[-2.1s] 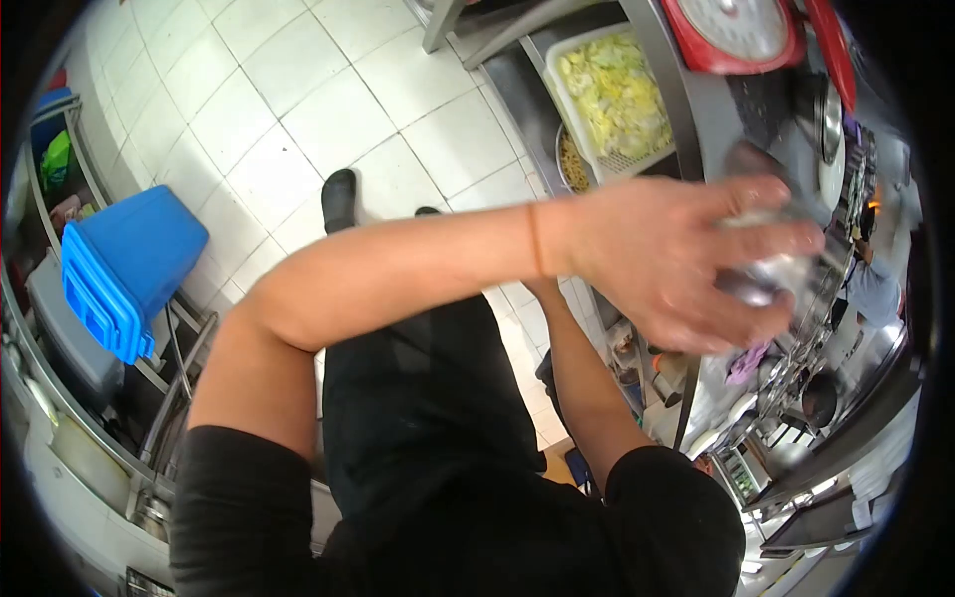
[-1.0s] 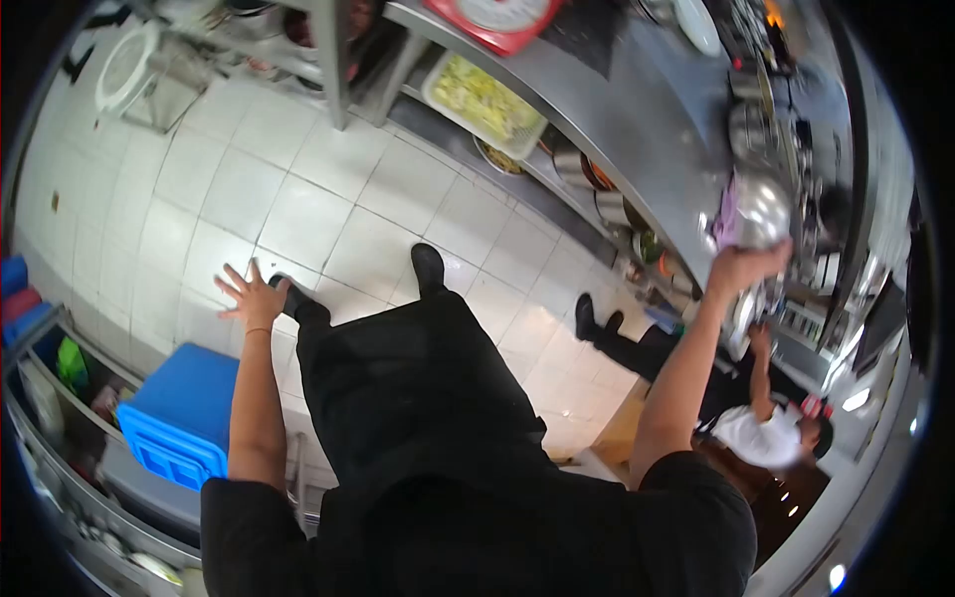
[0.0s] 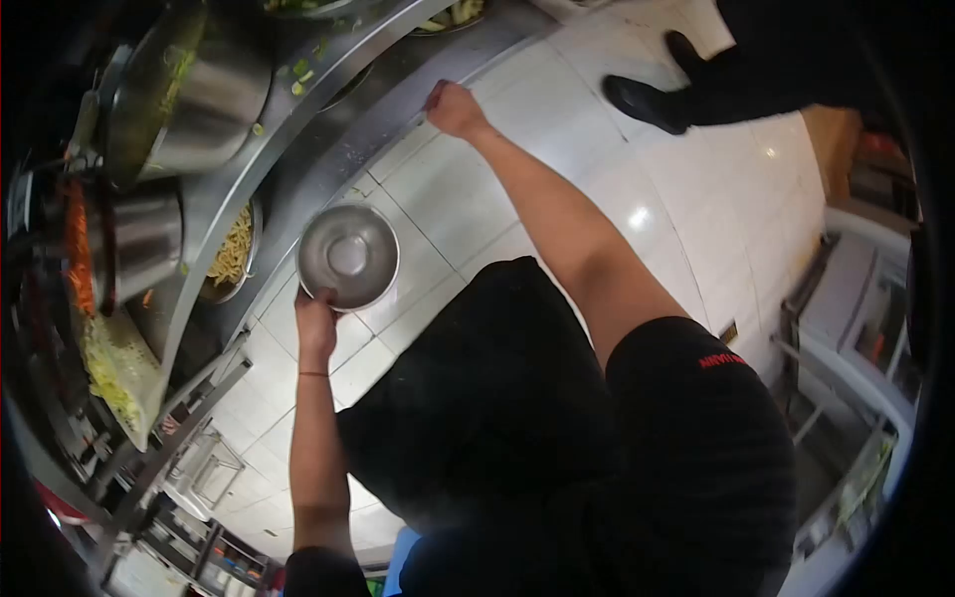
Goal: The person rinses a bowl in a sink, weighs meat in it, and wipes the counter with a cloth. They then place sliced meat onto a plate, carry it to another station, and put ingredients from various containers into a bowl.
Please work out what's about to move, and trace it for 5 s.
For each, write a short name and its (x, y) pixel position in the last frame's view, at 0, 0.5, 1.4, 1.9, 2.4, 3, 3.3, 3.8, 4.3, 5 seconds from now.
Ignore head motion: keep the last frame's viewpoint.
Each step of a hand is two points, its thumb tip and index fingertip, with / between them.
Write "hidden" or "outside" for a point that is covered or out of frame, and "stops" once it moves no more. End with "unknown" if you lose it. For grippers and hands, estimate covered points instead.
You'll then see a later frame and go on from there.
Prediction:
small steel bowl: (348, 257) (333, 216) (297, 210) (331, 148) (318, 168) (159, 539) hidden hidden hidden hidden
large steel bowl of sliced green vegetables: (340, 87) (346, 104) (323, 165) (323, 165) (323, 165) (323, 165) (323, 165) (323, 165) (323, 165) hidden
handful of sliced green vegetables: hidden hidden (354, 105) (334, 147) (322, 162) (161, 538) hidden hidden hidden hidden
left hand: (328, 290)/(320, 266) (335, 248)/(333, 231) (297, 238)/(266, 235) (302, 183)/(280, 162) (300, 219)/(280, 199) (177, 596)/(152, 572) unknown
right hand: (427, 104)/(433, 99) (365, 141)/(366, 113) (347, 117)/(330, 86) (301, 155)/(296, 140) (340, 59)/(342, 47) (152, 587)/(141, 572) unknown

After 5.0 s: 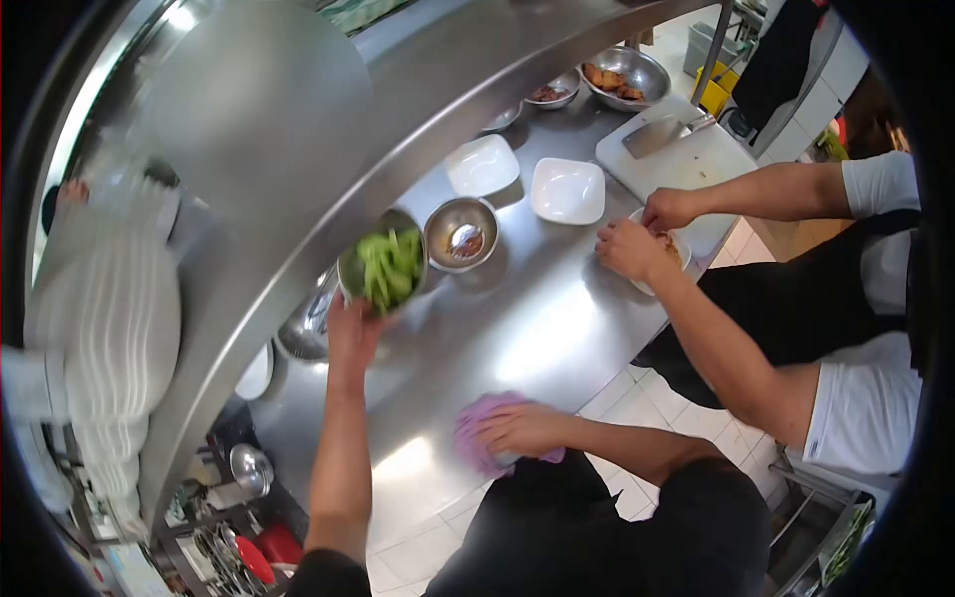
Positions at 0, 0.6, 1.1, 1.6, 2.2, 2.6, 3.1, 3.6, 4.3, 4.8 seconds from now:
small steel bowl: (382, 263) hidden hidden (400, 178) stops
handful of sliced green vegetables: (386, 266) hidden hidden (402, 180) stops
purple cloth: (492, 431) (541, 362) (539, 383) (575, 404) (493, 374) (497, 428) (505, 390) (378, 535) (509, 392) (473, 386)
empty steel bowl: hidden hidden hidden (526, 263) (486, 399) (448, 427) (239, 461) (232, 457) (237, 469) (237, 469)
left hand: (365, 298)/(361, 276) (446, 128)/(438, 125) (458, 112)/(448, 110) (486, 259)/(479, 242) (448, 386)/(445, 360) (419, 431)/(416, 416) (240, 472)/(228, 475) (239, 465)/(241, 455) (340, 475)/(321, 460) (558, 319)/(550, 312)
right hand: (500, 440)/(485, 441) (553, 363)/(546, 339) (536, 389)/(519, 369) (590, 402)/(577, 385) (471, 391)/(466, 383) (429, 428)/(423, 406) (470, 409)/(469, 379) (357, 539)/(370, 529) (518, 421)/(514, 404) (682, 255)/(678, 240)

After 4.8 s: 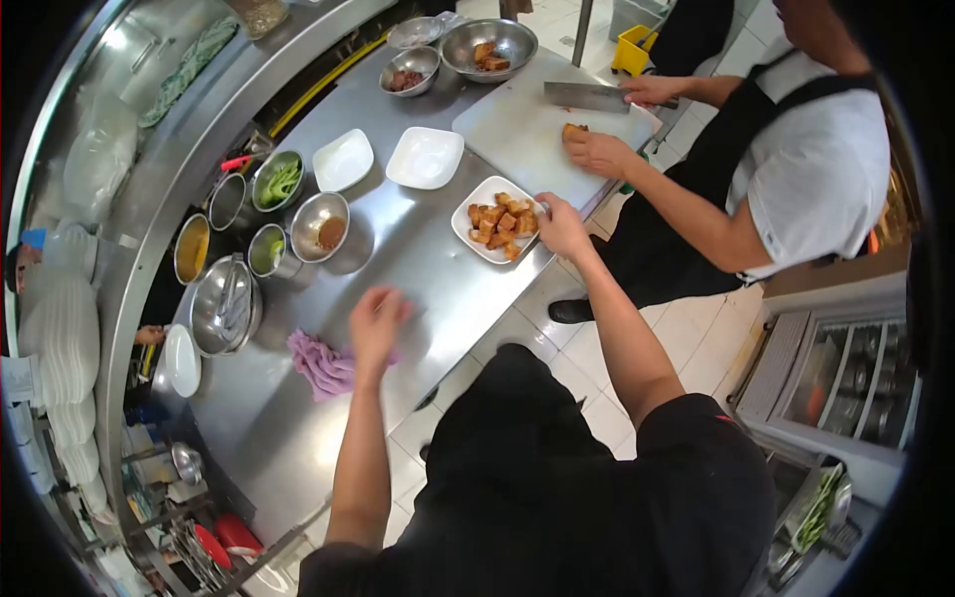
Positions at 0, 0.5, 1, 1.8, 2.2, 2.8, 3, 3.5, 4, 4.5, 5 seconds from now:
white square dish: (498, 219) (457, 266) (445, 286) stops
left hand: (396, 292)/(394, 287) (422, 288)/(408, 271) (400, 316)/(383, 294) (433, 303)/(421, 288) (435, 293)/(420, 270) (435, 292)/(424, 269) (433, 291)/(424, 268) (435, 291)/(426, 269) (430, 292)/(421, 270) (430, 291)/(425, 269) (430, 288)/(427, 265)
right hand: (540, 215)/(538, 200) (493, 245)/(480, 233) (478, 254)/(467, 243) (442, 278)/(430, 273) (447, 266)/(434, 267) (447, 258)/(437, 255) (435, 245)/(434, 247) (424, 247)/(430, 247) (457, 256)/(455, 253) (472, 259)/(458, 258) (448, 256)/(432, 252)

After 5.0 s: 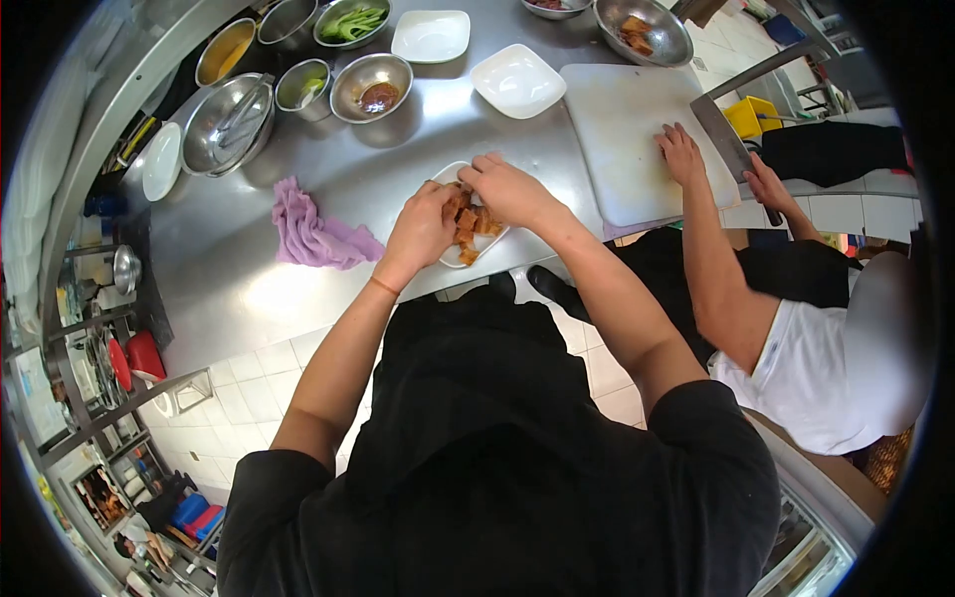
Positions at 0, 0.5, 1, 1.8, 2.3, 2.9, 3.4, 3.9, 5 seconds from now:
row of pork belly slices: hidden hidden hidden hidden (453, 206) (454, 209) (452, 199) (467, 166) (524, 68)
left hand: (447, 213)/(457, 189) (444, 207)/(450, 182) (424, 200)/(425, 183) (445, 227)/(437, 212) (454, 230)/(450, 187) (449, 229)/(458, 181) (454, 215)/(445, 190) (448, 171)/(451, 153) (506, 64)/(514, 56)
right hand: (481, 190)/(468, 178) (471, 185)/(457, 173) (446, 222)/(446, 181) (457, 213)/(442, 184) (468, 197)/(452, 180) (474, 189)/(459, 177) (469, 189)/(447, 176) (482, 160)/(475, 143) (537, 67)/(537, 59)

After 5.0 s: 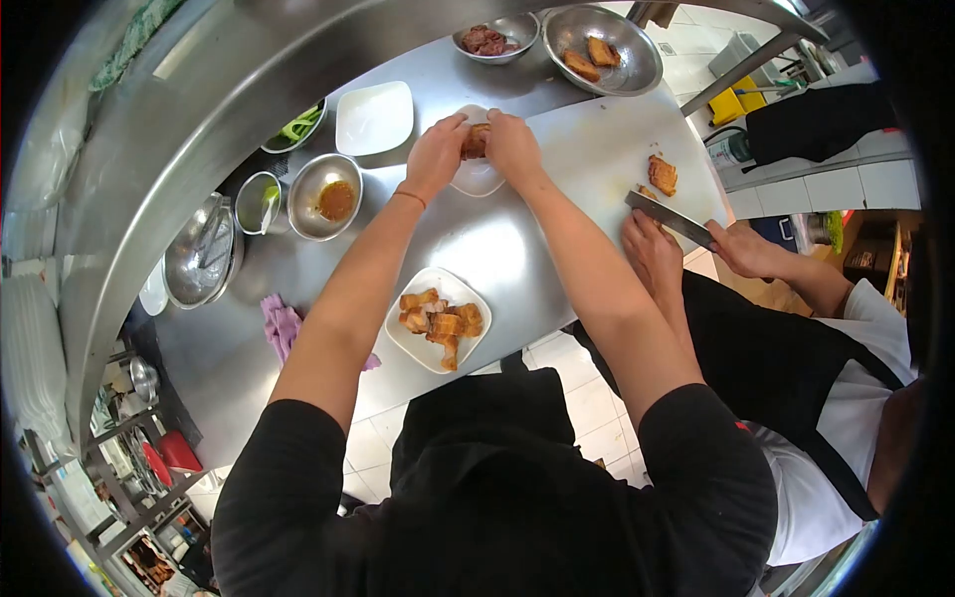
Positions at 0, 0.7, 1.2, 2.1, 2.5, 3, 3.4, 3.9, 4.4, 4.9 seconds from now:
row of pork belly slices: (476, 142) (473, 144) (475, 147) (471, 147) (469, 147) (466, 146) (462, 148) (461, 159) stops
left hand: (458, 138)/(465, 126) (453, 137)/(451, 132) (464, 142)/(454, 131) (451, 137)/(452, 127) (434, 142)/(434, 129) (397, 304)/(392, 281) (414, 332)/(412, 304) (412, 331)/(408, 317) (410, 328)/(403, 308) (410, 329)/(406, 315)
right hand: (492, 132)/(490, 123) (494, 138)/(493, 130) (488, 139)/(491, 134) (490, 140)/(493, 135) (494, 140)/(495, 133) (486, 144)/(492, 126) (481, 139)/(491, 123) (448, 248)/(450, 238) (419, 317)/(411, 309) (417, 307)/(407, 296)

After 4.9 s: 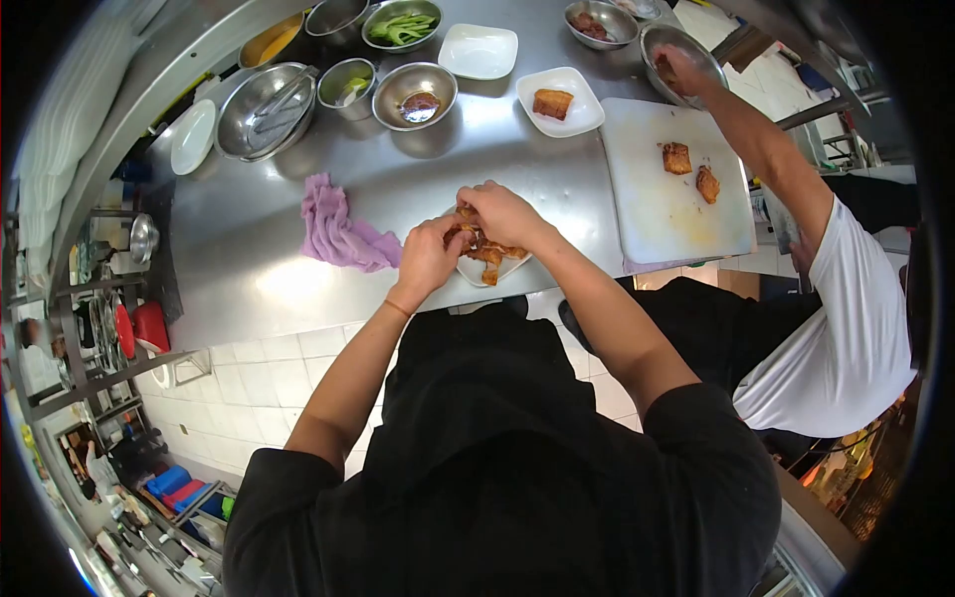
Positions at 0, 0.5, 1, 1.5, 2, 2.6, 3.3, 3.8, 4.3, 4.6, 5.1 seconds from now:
small bunch of pork belly slices: (469, 224) (464, 219) (548, 110) (558, 105) (565, 88) stops
loose pork belly pieces: (494, 257) (494, 257) (494, 257) (494, 257) (494, 257) (494, 257) (490, 246) (478, 239) (479, 241) (477, 236) (491, 234)
left hand: (464, 231)/(462, 218) (460, 213)/(455, 204) (554, 99)/(550, 95) (553, 100)/(546, 82) (561, 98)/(550, 79) (558, 99)/(546, 78) (465, 229)/(469, 216) (461, 207)/(467, 198) (448, 224)/(454, 213) (452, 229)/(456, 216) (472, 218)/(474, 201)
right hand: (474, 216)/(468, 202) (479, 195)/(479, 180) (564, 98)/(569, 90) (569, 108)/(578, 102) (572, 98)/(584, 92) (570, 102)/(586, 99) (507, 255)/(506, 224) (490, 254)/(493, 224) (498, 245)/(478, 226) (497, 234)/(470, 221) (488, 216)/(480, 200)

